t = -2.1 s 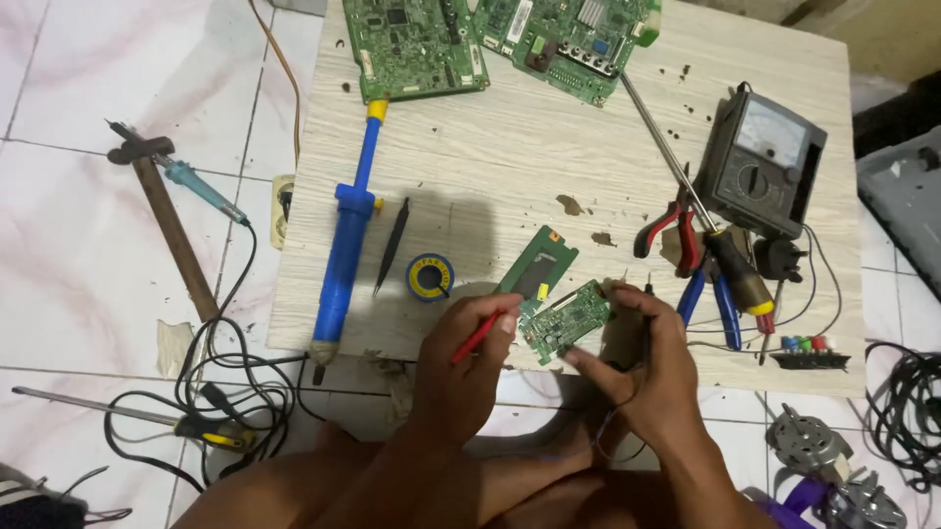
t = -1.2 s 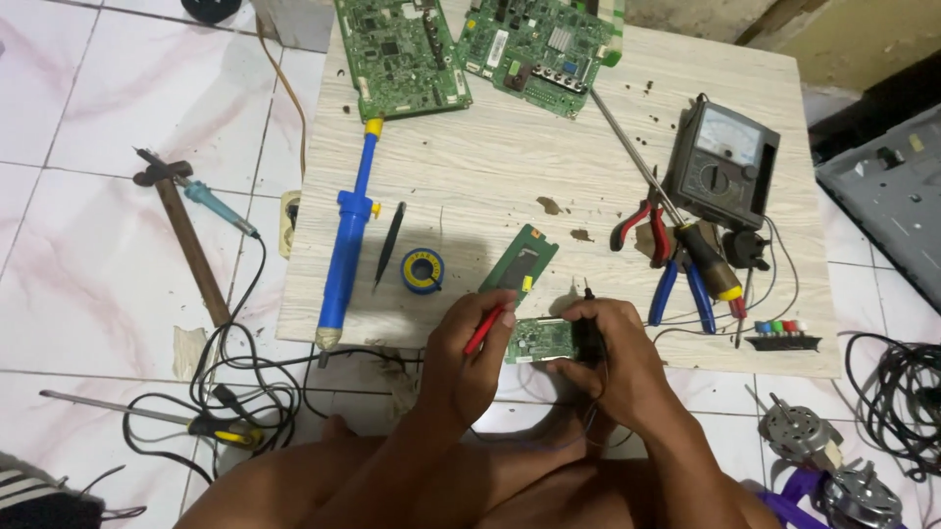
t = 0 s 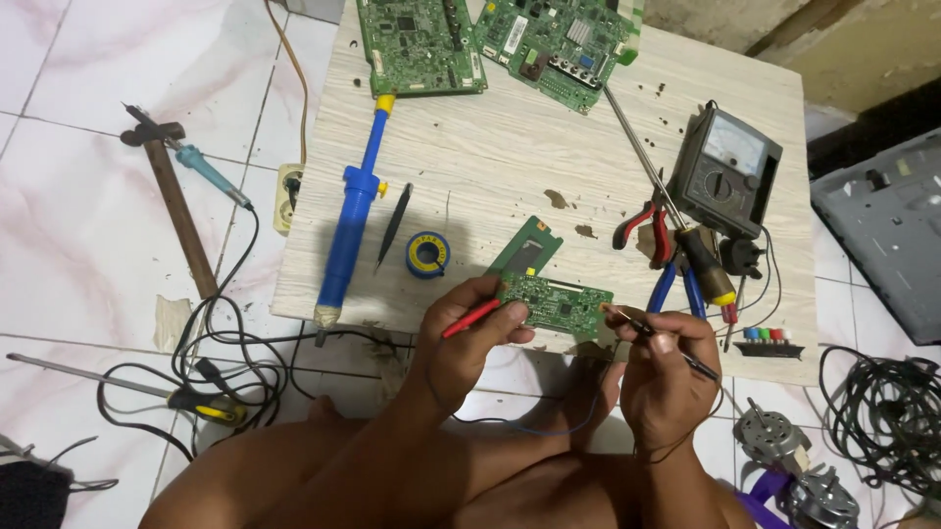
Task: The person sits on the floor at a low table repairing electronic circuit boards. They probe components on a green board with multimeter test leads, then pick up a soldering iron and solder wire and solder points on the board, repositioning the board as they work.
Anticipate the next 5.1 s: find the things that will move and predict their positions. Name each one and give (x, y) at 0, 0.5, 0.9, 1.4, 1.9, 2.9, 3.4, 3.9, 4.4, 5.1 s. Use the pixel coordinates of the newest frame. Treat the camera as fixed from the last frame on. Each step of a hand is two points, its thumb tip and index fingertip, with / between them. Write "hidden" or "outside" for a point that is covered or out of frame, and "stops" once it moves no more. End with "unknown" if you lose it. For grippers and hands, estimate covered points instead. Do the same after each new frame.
small green circuit board: (556, 304) (563, 304) (562, 299) (562, 297) (565, 299) (581, 306) (550, 328) stops
red multimeter probe: (470, 317) (479, 317) (478, 316) (476, 315) (478, 316) (494, 328) (520, 337) (530, 319) stops
black multimeter probe: (675, 350) (669, 345) (663, 345) (662, 340) (667, 349) (683, 332) (612, 309) (627, 319) (612, 317) (606, 314)
left hand: (512, 315)/(516, 293) (515, 320)/(514, 287) (510, 325)/(513, 286) (508, 323)/(519, 286) (511, 324)/(519, 284) (529, 325)/(531, 289) (548, 332)/(551, 306) (554, 319)/(554, 307) (550, 312)/(549, 301) (547, 309)/(546, 301)
right hand: (660, 338)/(658, 324) (654, 337)/(652, 322) (651, 336)/(650, 318) (651, 334)/(650, 317) (647, 342)/(656, 332) (626, 314)/(667, 309) (570, 314)/(591, 291) (583, 316)/(582, 307) (579, 308)/(576, 303) (576, 307)/(575, 300)

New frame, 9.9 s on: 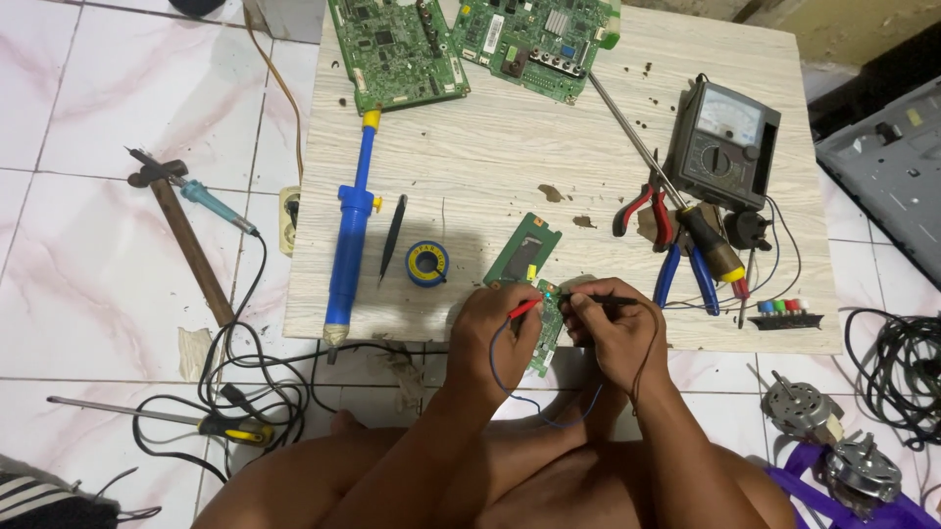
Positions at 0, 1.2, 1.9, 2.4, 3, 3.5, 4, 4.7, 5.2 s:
small green circuit board: (545, 326) (545, 326) (545, 326) (545, 326) (545, 326) (545, 326) (545, 312) (639, 235) (654, 223)
small green circuit board with yellow sticker: (522, 253) (522, 253) (522, 253) (522, 253) (526, 254) (531, 248) (526, 249) (489, 230) (488, 237)
red multimeter probe: (522, 309) (523, 308) (523, 305) (521, 305) (492, 273) (497, 281) (486, 280) (442, 277) (448, 279)
black multimeter probe: (604, 300) (605, 300) (602, 298) (606, 298) (604, 302) (620, 293) (594, 304) (722, 277) (722, 282)
left hand: (540, 304)/(541, 299) (541, 304)/(539, 296) (541, 304)/(540, 294) (541, 302)/(539, 293) (526, 298)/(511, 253) (519, 279)/(504, 256) (502, 272)/(498, 253) (467, 268)/(464, 252) (476, 269)/(468, 253)
right hand: (576, 297)/(573, 293) (577, 297)/(573, 295) (574, 296)/(570, 295) (576, 294)/(572, 292) (576, 294)/(575, 272) (557, 339)/(588, 270) (539, 362)/(564, 286) (714, 254)/(693, 249) (691, 272)/(695, 255)

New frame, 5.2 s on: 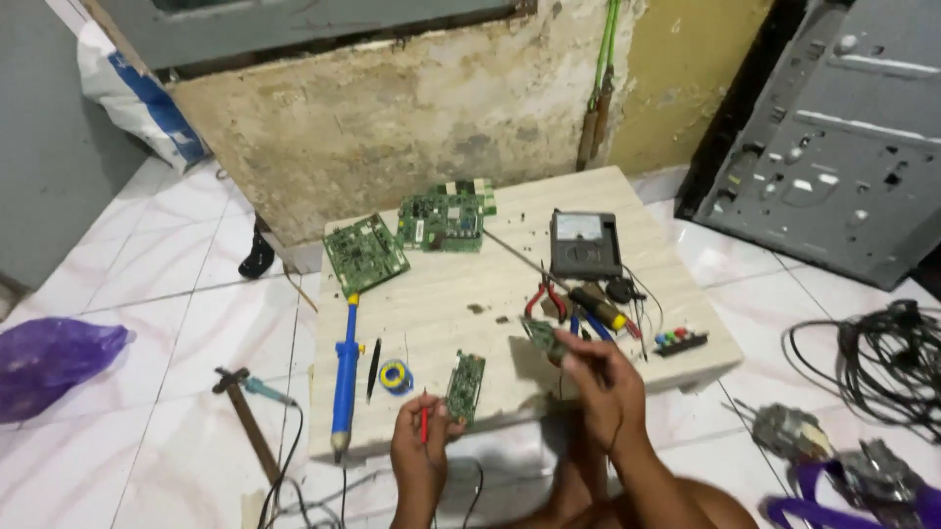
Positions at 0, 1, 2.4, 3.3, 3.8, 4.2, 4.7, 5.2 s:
small green circuit board: (545, 341) (579, 360) (544, 383) (551, 375) stops
small green circuit board with yellow sticker: (465, 388) (505, 392) (489, 422) (500, 433) (502, 435) (503, 431) (507, 438) (498, 434)
red multimeter probe: (425, 425) (461, 426) (453, 469) (435, 446) (445, 452) (442, 450) (446, 452) (462, 448)
black multimeter probe: (594, 366) (620, 392) (576, 431) (570, 414) (570, 408) (575, 408) (586, 415) (563, 420)
left hand: (442, 411)/(437, 401) (479, 424)/(475, 409) (488, 460)/(482, 464) (461, 442)/(445, 426) (470, 455)/(456, 434) (466, 450)/(451, 433) (466, 450)/(457, 435) (474, 458)/(466, 426)
right hand: (569, 365)/(570, 354) (577, 408)/(596, 393) (541, 440)/(551, 428) (558, 426)/(555, 412) (555, 418)/(554, 403) (560, 425)/(557, 401) (557, 430)/(566, 409) (532, 427)/(532, 413)

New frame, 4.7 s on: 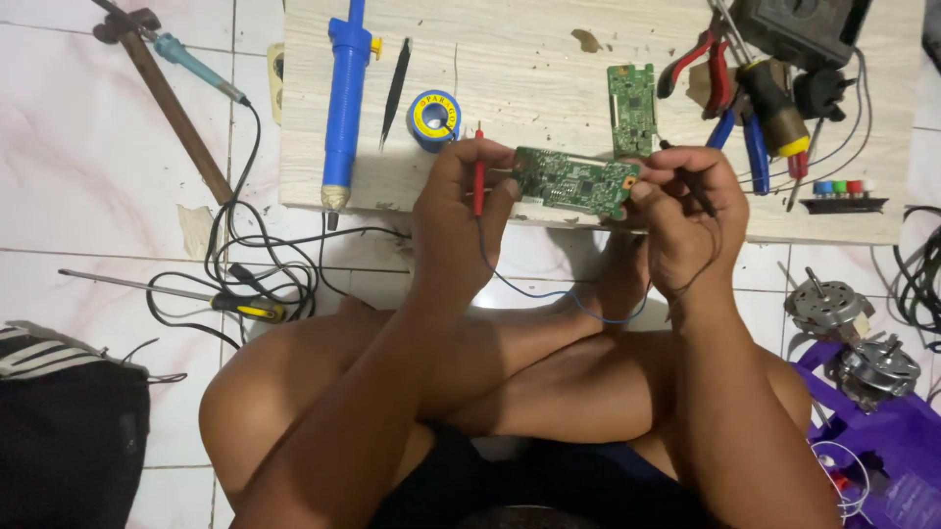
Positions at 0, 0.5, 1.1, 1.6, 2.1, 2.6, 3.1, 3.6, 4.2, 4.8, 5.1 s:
small green circuit board with yellow sticker: (575, 182) (554, 163) (534, 160) (568, 152) stops
red multimeter probe: (478, 176) (496, 176) (489, 169) (500, 156) (545, 171) (558, 181) (554, 178) stops
black multimeter probe: (692, 182) (652, 180) (636, 175) (667, 171) (660, 160) (655, 160) (649, 160) stops
left hand: (508, 182)/(501, 156) (509, 193)/(512, 146) (501, 168)/(509, 131) (525, 154)/(528, 114) (568, 168)/(581, 138) (572, 186)/(577, 168) (569, 178)/(573, 167) (566, 175)/(566, 165) (567, 171)/(566, 161) (569, 171)/(568, 159) (566, 176)/(564, 165)
right hand: (637, 190)/(660, 166) (599, 176)/(607, 156) (586, 172)/(603, 150) (646, 151)/(631, 142) (614, 170)/(612, 158) (614, 170)/(610, 164) (613, 172)/(609, 169) stops

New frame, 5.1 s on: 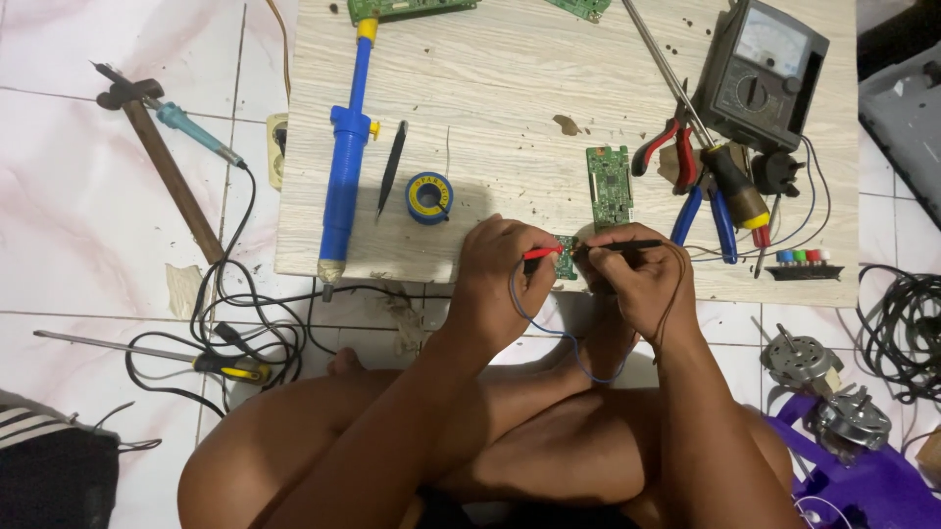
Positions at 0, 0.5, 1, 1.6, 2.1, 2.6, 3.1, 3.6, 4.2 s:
red multimeter probe: (543, 251) (544, 248) (542, 248) (540, 250) (540, 249) (541, 248) (542, 248) (534, 237) (590, 301)
black multimeter probe: (626, 245) (628, 244) (628, 245) (626, 246) (627, 246) (628, 245) (627, 244) (648, 252) (619, 315)
left hand: (554, 256)/(551, 248) (555, 255)/(553, 243) (556, 255)/(552, 243) (554, 256)/(552, 247) (554, 256)/(553, 246) (554, 253)/(552, 245) (555, 254)/(553, 245) (549, 242)/(550, 234) (589, 310)/(595, 286)
right hand: (593, 253)/(590, 249) (589, 254)/(587, 248) (592, 255)/(590, 248) (594, 253)/(590, 248) (594, 254)/(590, 247) (595, 255)/(592, 250) (596, 254)/(592, 249) (626, 236)/(608, 244) (588, 317)/(579, 291)

